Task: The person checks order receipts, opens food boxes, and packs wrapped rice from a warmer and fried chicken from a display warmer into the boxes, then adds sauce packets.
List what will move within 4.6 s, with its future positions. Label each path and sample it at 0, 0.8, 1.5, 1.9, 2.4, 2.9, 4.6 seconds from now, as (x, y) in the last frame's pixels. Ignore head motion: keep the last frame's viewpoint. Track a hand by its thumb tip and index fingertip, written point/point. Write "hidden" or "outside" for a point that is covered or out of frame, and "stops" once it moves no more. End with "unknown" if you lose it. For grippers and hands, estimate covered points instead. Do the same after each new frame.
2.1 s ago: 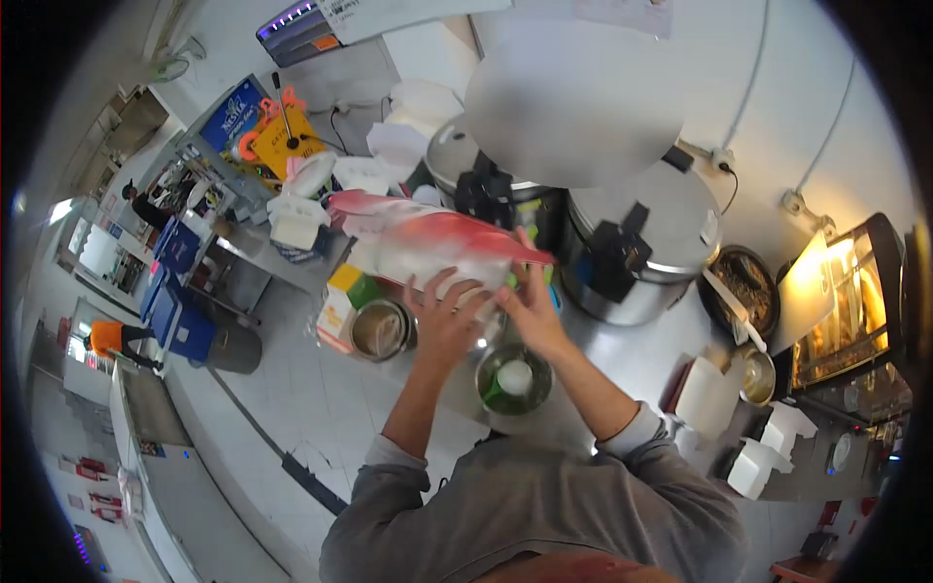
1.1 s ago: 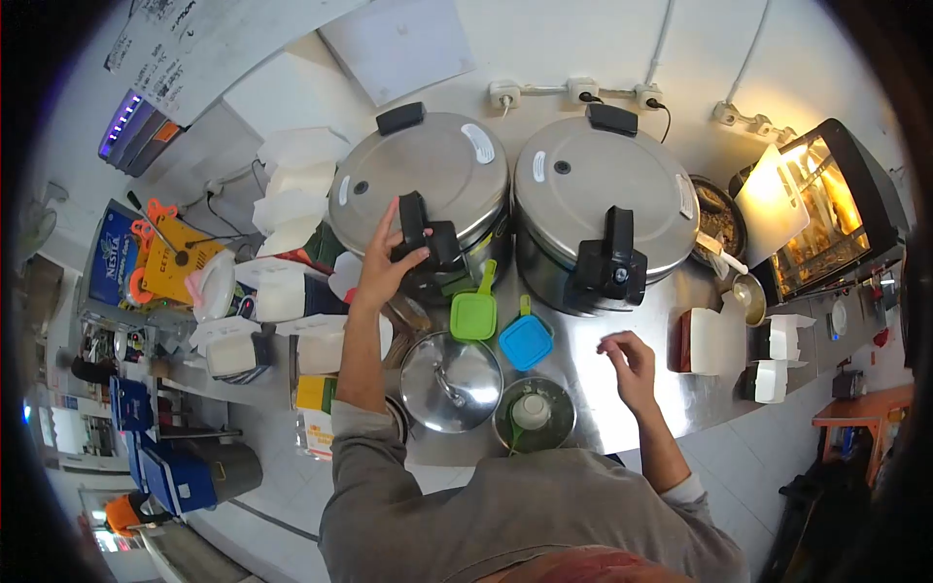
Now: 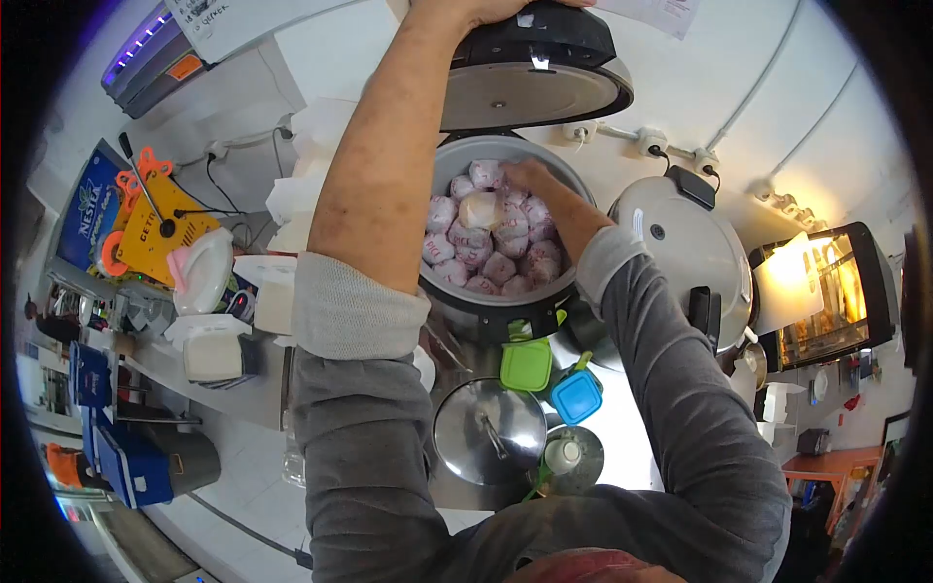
silver rice warmer lid: (518, 80) (523, 77) (522, 84) (533, 151) (503, 208) (503, 194) (503, 194)
rice in pink-printed wrapper: hidden (681, 228) (686, 231) (686, 231) (686, 231) (761, 231) (697, 438)
rice in pink-printed wrapper: hidden hidden (510, 188) (647, 267) (758, 436) (760, 433) (730, 443)
left hand: (577, 0)/outside outside (565, 1)/outside (602, 184)/(561, 98) (682, 262)/(672, 213) (755, 246)/(751, 214) (712, 349)/(710, 301)
right hand: (495, 169)/(513, 168) (695, 236)/(683, 212) (510, 184)/(502, 174) (711, 299)/(680, 254) (783, 443)/(772, 426) (759, 439)/(766, 429) (765, 415)/(770, 410)

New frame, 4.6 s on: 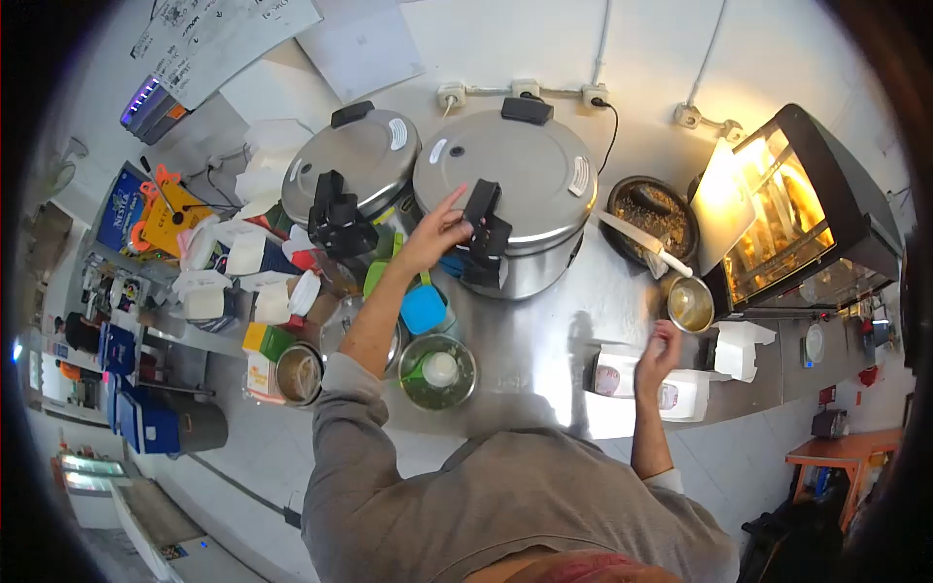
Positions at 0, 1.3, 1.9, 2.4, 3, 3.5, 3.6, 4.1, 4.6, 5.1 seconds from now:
silver rice warmer lid: (504, 175) (523, 78) (531, 176) stops
rice in pink-printed wrapper: (606, 379) (606, 379) (606, 379) (606, 379) (606, 379) (606, 379) (606, 379) (611, 384) (697, 383) (707, 382)
rice in pink-printed wrapper: (666, 395) (666, 395) (666, 395) (666, 395) (666, 395) (666, 395) (666, 395) (668, 395) (733, 365) (750, 360)
plain white rice ball: hidden hidden (778, 364) (754, 351) (767, 351) (777, 351) (779, 351) (779, 362) stops
red paper box, white inside: (615, 372) (615, 372) (615, 372) (644, 376) (641, 373) (641, 373) (641, 373) (638, 379) (712, 376) (718, 370)
dark paper box, white inside: (682, 395) (682, 395) (682, 395) (682, 395) (682, 395) (682, 395) (682, 395) (683, 400) (743, 357) (772, 352)
dark paper box, white inside: (733, 351) (733, 351) (733, 351) (733, 351) (720, 351) (742, 351) (752, 355) (782, 362) (805, 364) (805, 364)
left hand: (467, 226)/(463, 185) outside/(520, 4) (494, 279)/(474, 266) (667, 371)/(665, 362) (736, 340)/(728, 347) (762, 359)/(755, 343) (774, 373)/(770, 360) (670, 379)/(657, 372) (735, 356)/(725, 358) (853, 354)/(853, 346)
right hand: (654, 337)/(658, 330) (513, 224)/(525, 200) (781, 359)/(780, 344) (734, 346)/(744, 338) (748, 361)/(744, 357) (748, 365)/(743, 363) (766, 364)/(762, 363) (787, 379)/(791, 375) (824, 358)/(823, 360) (855, 343)/(857, 341)

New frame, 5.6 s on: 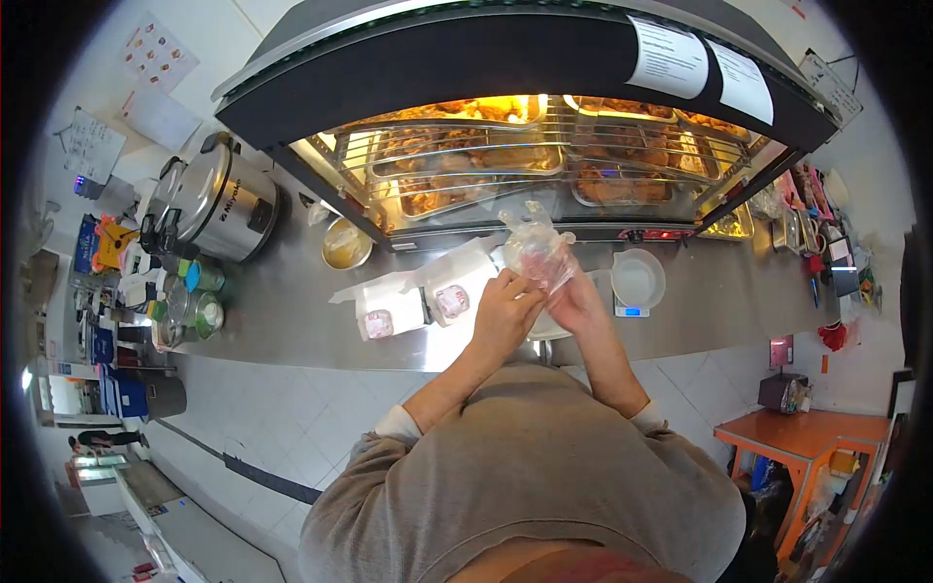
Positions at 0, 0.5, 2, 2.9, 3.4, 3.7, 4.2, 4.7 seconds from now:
metal tray of fried chicken: (445, 191) (445, 191) (446, 189) (448, 212) (443, 205) (450, 197) stops
fried chicken piece: hidden hidden hidden hidden (486, 180) (508, 299) (479, 283) (479, 283)
left hand: (547, 300)/(543, 296) (491, 323)/(483, 329) (382, 241)/(387, 233) (438, 272)/(439, 274) (419, 261)/(420, 261) (402, 245)/(403, 244) (409, 251)/(409, 251) (429, 264)/(429, 264)
right hand: (567, 244)/(544, 248) (510, 243)/(500, 228) (450, 168)/(450, 175) (371, 201)/(378, 180) (492, 193)/(494, 181) (515, 296)/(516, 288) (449, 240)/(444, 232) (387, 204)/(400, 177)

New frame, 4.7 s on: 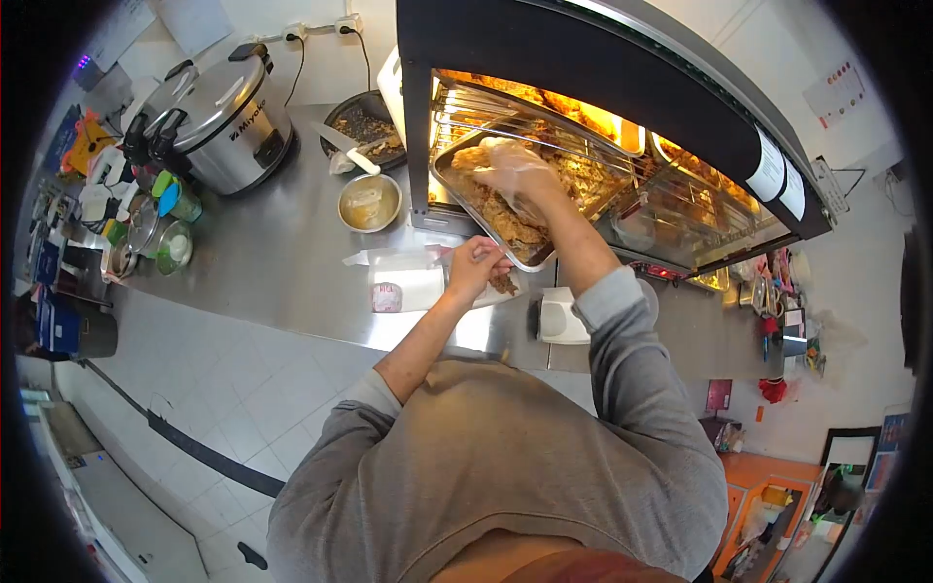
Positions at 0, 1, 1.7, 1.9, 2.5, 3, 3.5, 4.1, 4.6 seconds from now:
plain white rice ball: (553, 320) (553, 320) (553, 320) (553, 320) (553, 320) (553, 320) (553, 320) (495, 310) (418, 297)
red paper box, white inside: (405, 286) (405, 286) (409, 279) (413, 281) (424, 289) (417, 293) stops
dark paper box, white inside: (493, 284) (493, 284) (493, 284) (493, 284) (493, 284) (513, 279) (498, 288) stops
metal tray of fried chicken: (528, 192) (529, 174) (503, 177) (503, 177) (503, 177) (503, 177) (503, 177) (503, 177) hidden
fried chicken piece: (503, 283) (503, 283) (503, 283) (503, 283) (503, 283) (522, 276) (510, 276) (510, 276) hidden
fried chicken piece: (469, 160) (437, 260) (435, 267) (436, 269) (448, 288) (437, 285) stops
sliding glass door: (685, 216) (685, 216) (619, 198) (501, 152) (501, 152) (501, 152) (501, 152) (501, 152) hidden
sliding glass door: hidden hidden hidden (691, 218) (688, 213) (663, 194) hidden hidden hidden
left hand: (503, 246)/(499, 246) (516, 186)/(520, 194) (457, 262)/(435, 263) (471, 275)/(446, 273) (489, 298)/(472, 294) (573, 291)/(564, 282) (548, 340)/(536, 332) (470, 394)/(460, 387) (228, 275)/(220, 263)
right hand: (477, 174)/(490, 153) (598, 255)/(599, 257) (651, 231)/(658, 218) (739, 248)/(746, 258) (727, 239)/(722, 237) (702, 237)/(696, 227) (683, 293)/(679, 298) (562, 330)/(560, 301) (428, 277)/(416, 275)

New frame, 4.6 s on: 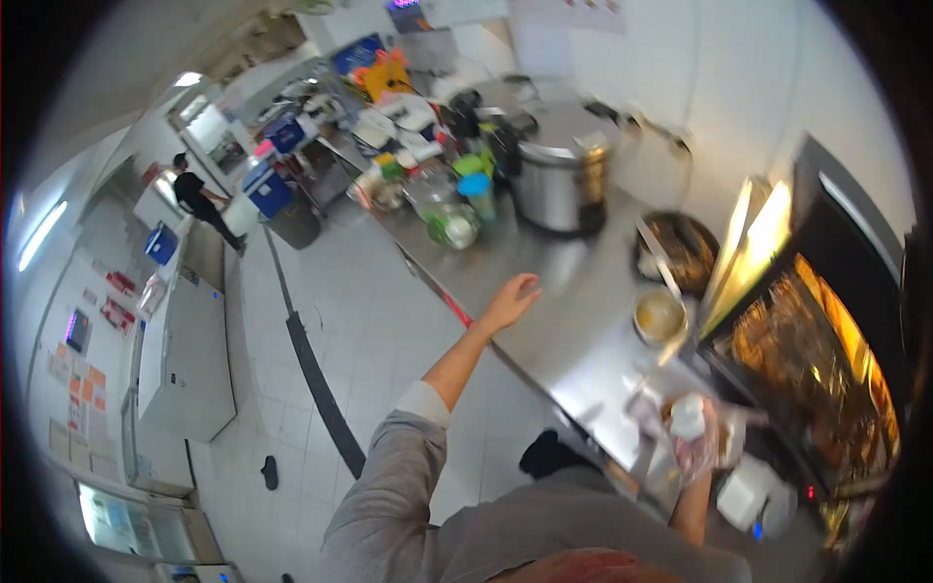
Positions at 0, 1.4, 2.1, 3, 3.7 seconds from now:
silver rice warmer lid: hidden (454, 76) (450, 73) (475, 44) (463, 80)
silver rice warmer lid: (561, 128) (542, 112) (546, 125) stops
rice in pink-printed wrapper: hidden hidden hidden (499, 112) (449, 233)
left hand: (541, 296)/(535, 280) (490, 112)/(510, 87) (452, 87)/(461, 76) (470, 23)/(479, 10) (450, 111)/(444, 98)
right hand: (710, 408)/(699, 401) (547, 135)/(560, 138) (465, 105)/(466, 104) (499, 114)/(507, 111) (458, 233)/(462, 228)

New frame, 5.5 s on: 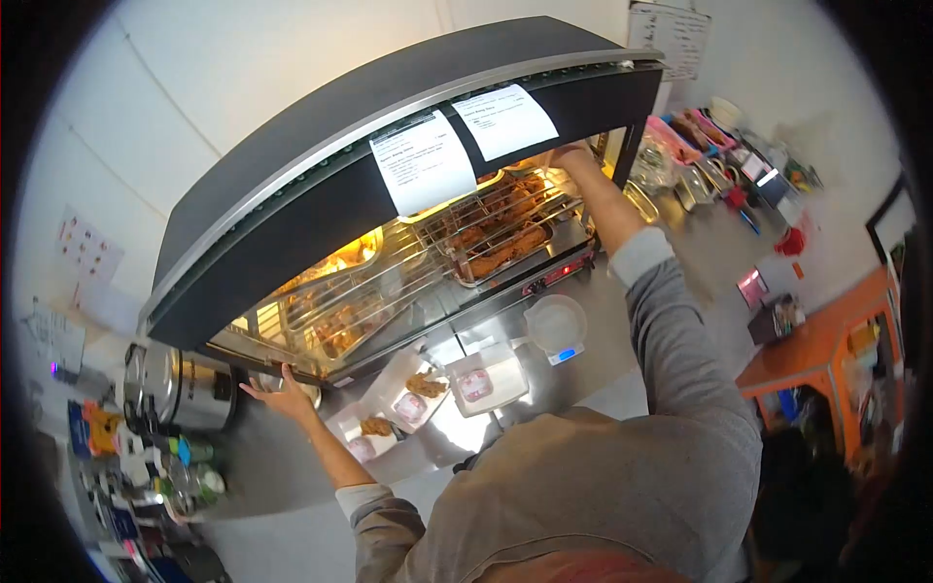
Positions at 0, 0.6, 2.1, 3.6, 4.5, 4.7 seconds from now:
left hand: (288, 366)/(244, 385) (400, 436)/(371, 446) (418, 409)/(394, 408) (427, 404)/(412, 400) (398, 460)/(389, 458) (392, 450)/(383, 447)
right hand: (562, 119)/(551, 110) (548, 77)/(536, 84) (569, 271)/(568, 272) (612, 234)/(613, 230) (513, 110)/(521, 107) (548, 120)/(547, 125)

